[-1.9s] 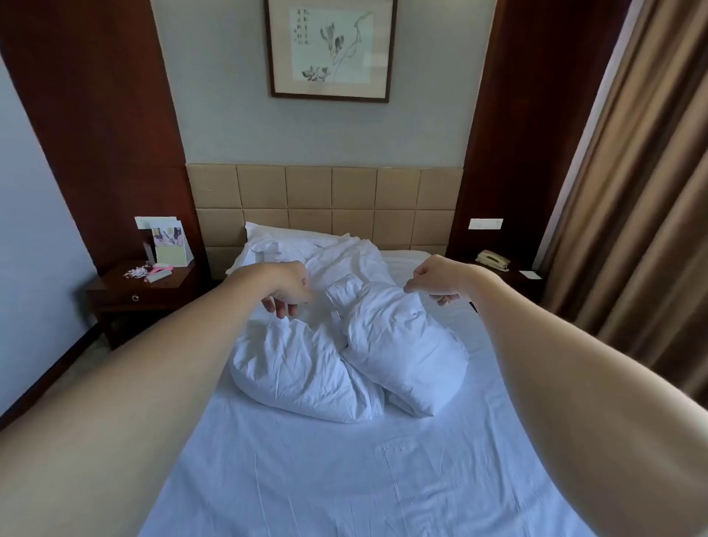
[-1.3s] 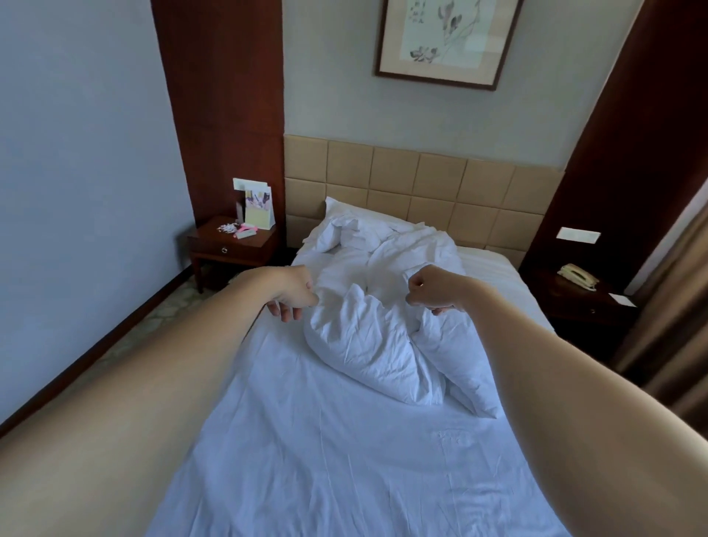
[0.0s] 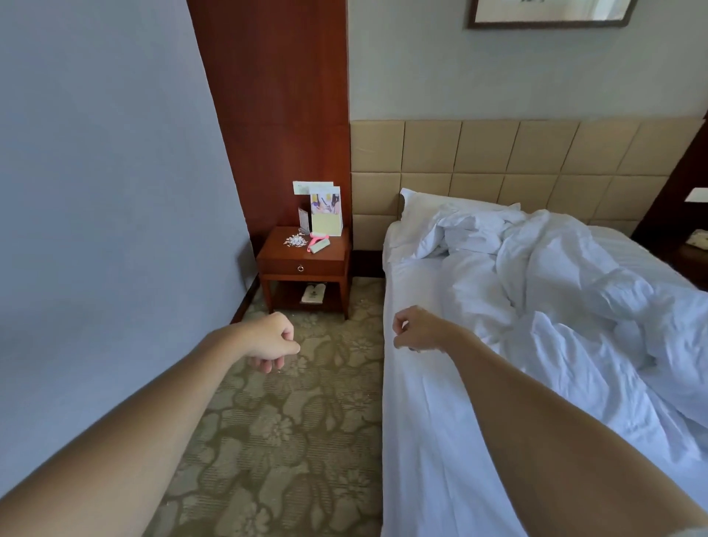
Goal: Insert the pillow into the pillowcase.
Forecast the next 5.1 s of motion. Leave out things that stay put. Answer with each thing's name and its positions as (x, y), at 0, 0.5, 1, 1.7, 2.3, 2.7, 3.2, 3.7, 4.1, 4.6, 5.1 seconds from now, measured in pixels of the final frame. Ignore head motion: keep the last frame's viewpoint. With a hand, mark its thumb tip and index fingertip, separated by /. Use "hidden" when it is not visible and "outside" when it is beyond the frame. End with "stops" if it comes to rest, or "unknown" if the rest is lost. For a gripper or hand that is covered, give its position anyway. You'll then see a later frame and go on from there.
white quilt: (559, 310) (559, 310) (559, 310) (489, 197) (509, 232) (485, 208) (460, 198) (452, 172) (442, 177) (446, 182) (470, 194)
left hand: (295, 345)/(283, 351) (300, 258)/(291, 260) (350, 215)/(344, 214) (423, 195)/(417, 194) (447, 215)/(452, 217) (431, 186)/(434, 185) (418, 188)/(408, 208) (437, 131)/(440, 131) (396, 166)/(397, 166) (397, 174)/(398, 174) (435, 175)/(435, 178)
right hand: (402, 343)/(404, 338) (389, 276)/(391, 268) (414, 234)/(417, 223) (461, 203)/(462, 197) (455, 223)/(471, 212) (433, 195)/(443, 206) (423, 164)/(421, 167) (418, 154)/(422, 160) (396, 172)/(402, 178) (414, 180)/(414, 183) (453, 187)/(453, 190)

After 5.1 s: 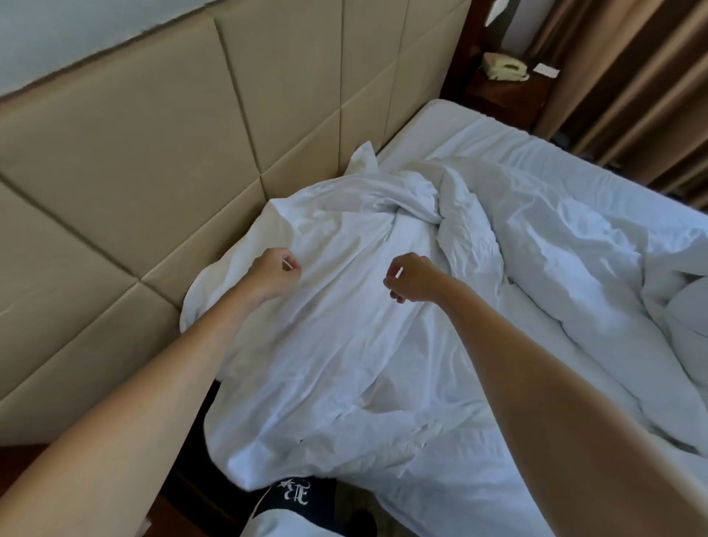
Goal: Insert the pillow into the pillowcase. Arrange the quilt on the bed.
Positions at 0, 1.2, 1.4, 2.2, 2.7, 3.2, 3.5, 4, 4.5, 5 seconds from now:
white quilt: (498, 310) (409, 276) (445, 241) (423, 296) (456, 307) (477, 323) (510, 345) (557, 387) (519, 391) (509, 372)
left hand: (300, 267)/(301, 268) (337, 156)/(320, 131) (305, 220)/(295, 204) (209, 315)/(189, 313) (307, 361)/(307, 345) (447, 448)/(446, 406) (496, 501)/(489, 454) outside outside outside
right hand: (389, 279)/(390, 285) (345, 87)/(351, 92) (355, 186)/(359, 186) (273, 343)/(284, 315) (398, 410)/(401, 399) (485, 467)/(477, 399) (507, 520)/(508, 483) outside/(555, 531) outside outside

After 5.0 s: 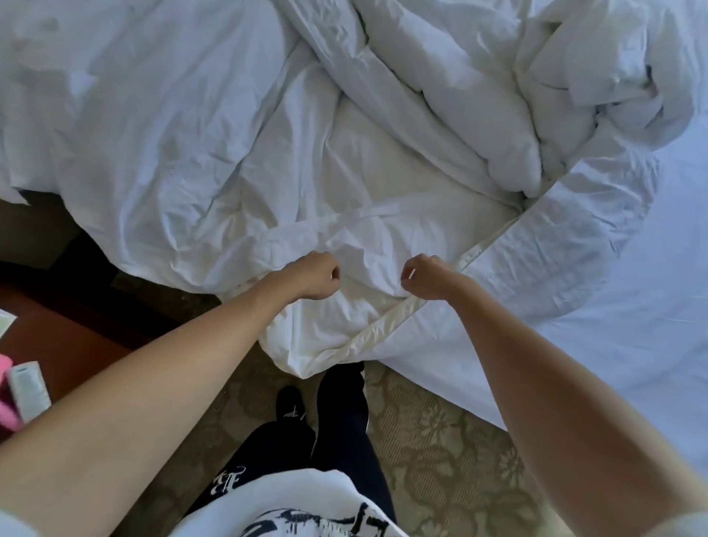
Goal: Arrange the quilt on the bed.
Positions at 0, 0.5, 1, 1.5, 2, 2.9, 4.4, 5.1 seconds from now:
white quilt: (365, 155) (365, 155) (398, 175) (428, 209) (465, 240) (665, 263) outside outside
left hand: (333, 279)/(332, 285) (375, 225)/(370, 196) (382, 264)/(371, 274) (492, 399)/(471, 345) (484, 438)/(487, 429) outside outside outside
right hand: (406, 279)/(403, 283) (433, 221)/(424, 185) (440, 275)/(451, 255) (484, 362)/(498, 351) (569, 414)/(558, 380) outside outside outside

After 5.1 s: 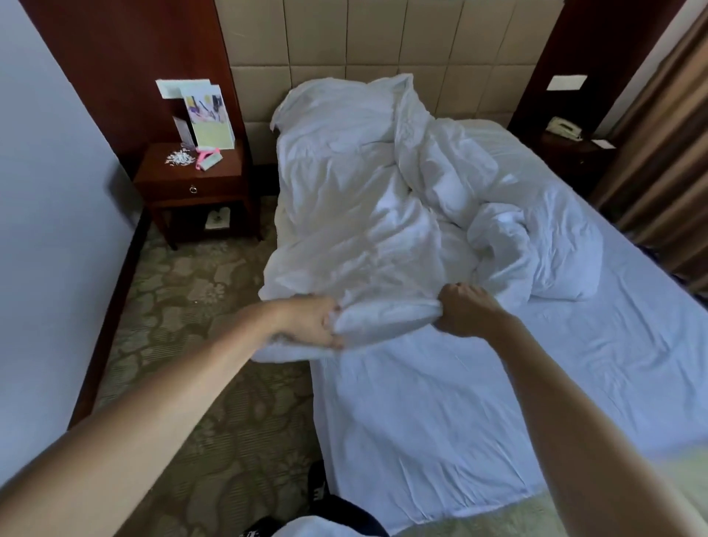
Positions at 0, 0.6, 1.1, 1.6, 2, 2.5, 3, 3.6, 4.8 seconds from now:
white quilt: (409, 216) (413, 302) (428, 322) (417, 271) (417, 271) (417, 271) (417, 271) (422, 287) (471, 258)
left hand: (348, 346)/(339, 326) (346, 531)/(341, 476) (326, 528)/(326, 498) outside/(413, 518) (591, 502)/(575, 502) (598, 432)/(601, 439) (570, 342)/(575, 346) (557, 322)/(553, 327) outside
right hand: (436, 318)/(446, 305) (458, 454)/(458, 426) (469, 468)/(458, 434) (520, 520)/(523, 526) (705, 518)/(707, 525) (696, 454)/(699, 461) (626, 342)/(621, 344) (571, 332)/(577, 321) outside

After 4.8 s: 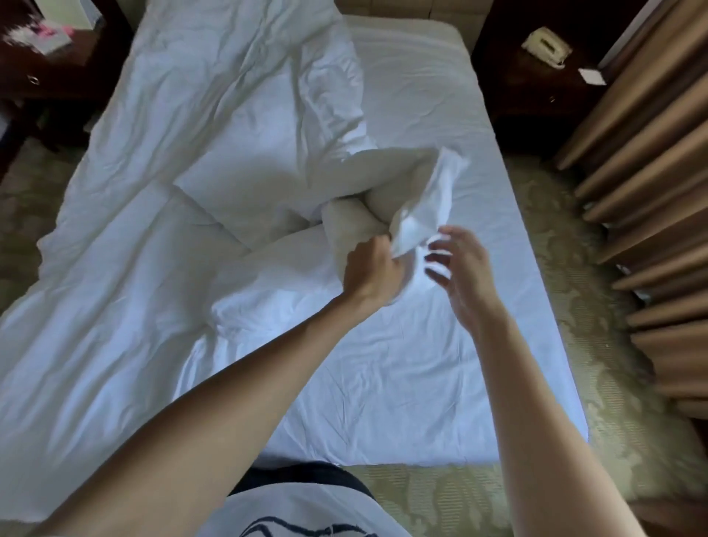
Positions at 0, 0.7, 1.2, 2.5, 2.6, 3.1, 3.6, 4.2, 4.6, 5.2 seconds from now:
white quilt: (249, 210) (238, 237) (278, 263) (349, 254) (353, 253) (387, 260) (416, 271) (485, 279) (527, 301) (526, 288)
left hand: (392, 251)/(388, 258) (484, 372)/(432, 300) (704, 409)/(668, 418) (674, 513)/(619, 493) (679, 514)/(629, 481) outside outside outside outside outside
right hand: (438, 240)/(437, 229) (499, 325)/(492, 332) (584, 306)/(549, 301) outside outside outside outside outside outside outside

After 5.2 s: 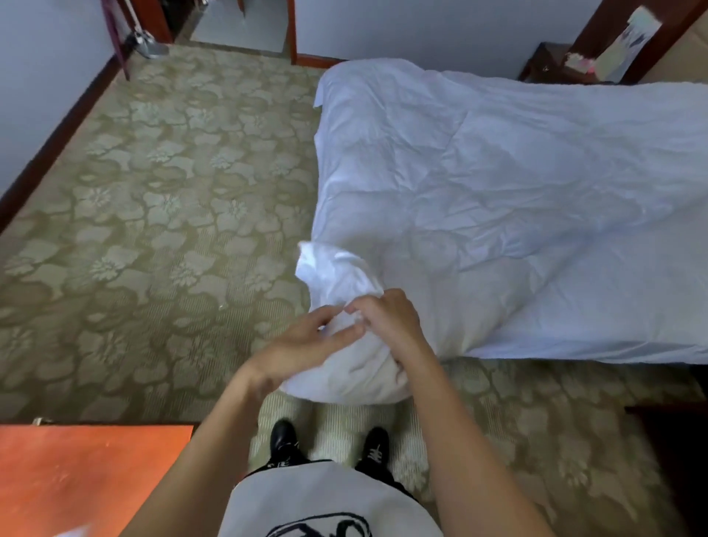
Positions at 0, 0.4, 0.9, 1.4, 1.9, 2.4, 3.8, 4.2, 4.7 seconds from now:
white quilt: (454, 194) (524, 210) (593, 230) (616, 273) (697, 299) (690, 238) outside outside outside
left hand: (367, 326)/(359, 319) (385, 327)/(372, 343) (495, 408)/(446, 330) (487, 478)/(460, 506) (595, 407)/(533, 382) (669, 329)/(655, 311) outside outside outside
right hand: (350, 304)/(363, 312) (395, 298)/(375, 322) (458, 312)/(496, 355) (495, 360)/(541, 377) (568, 417)/(640, 445) outside outside outside outside

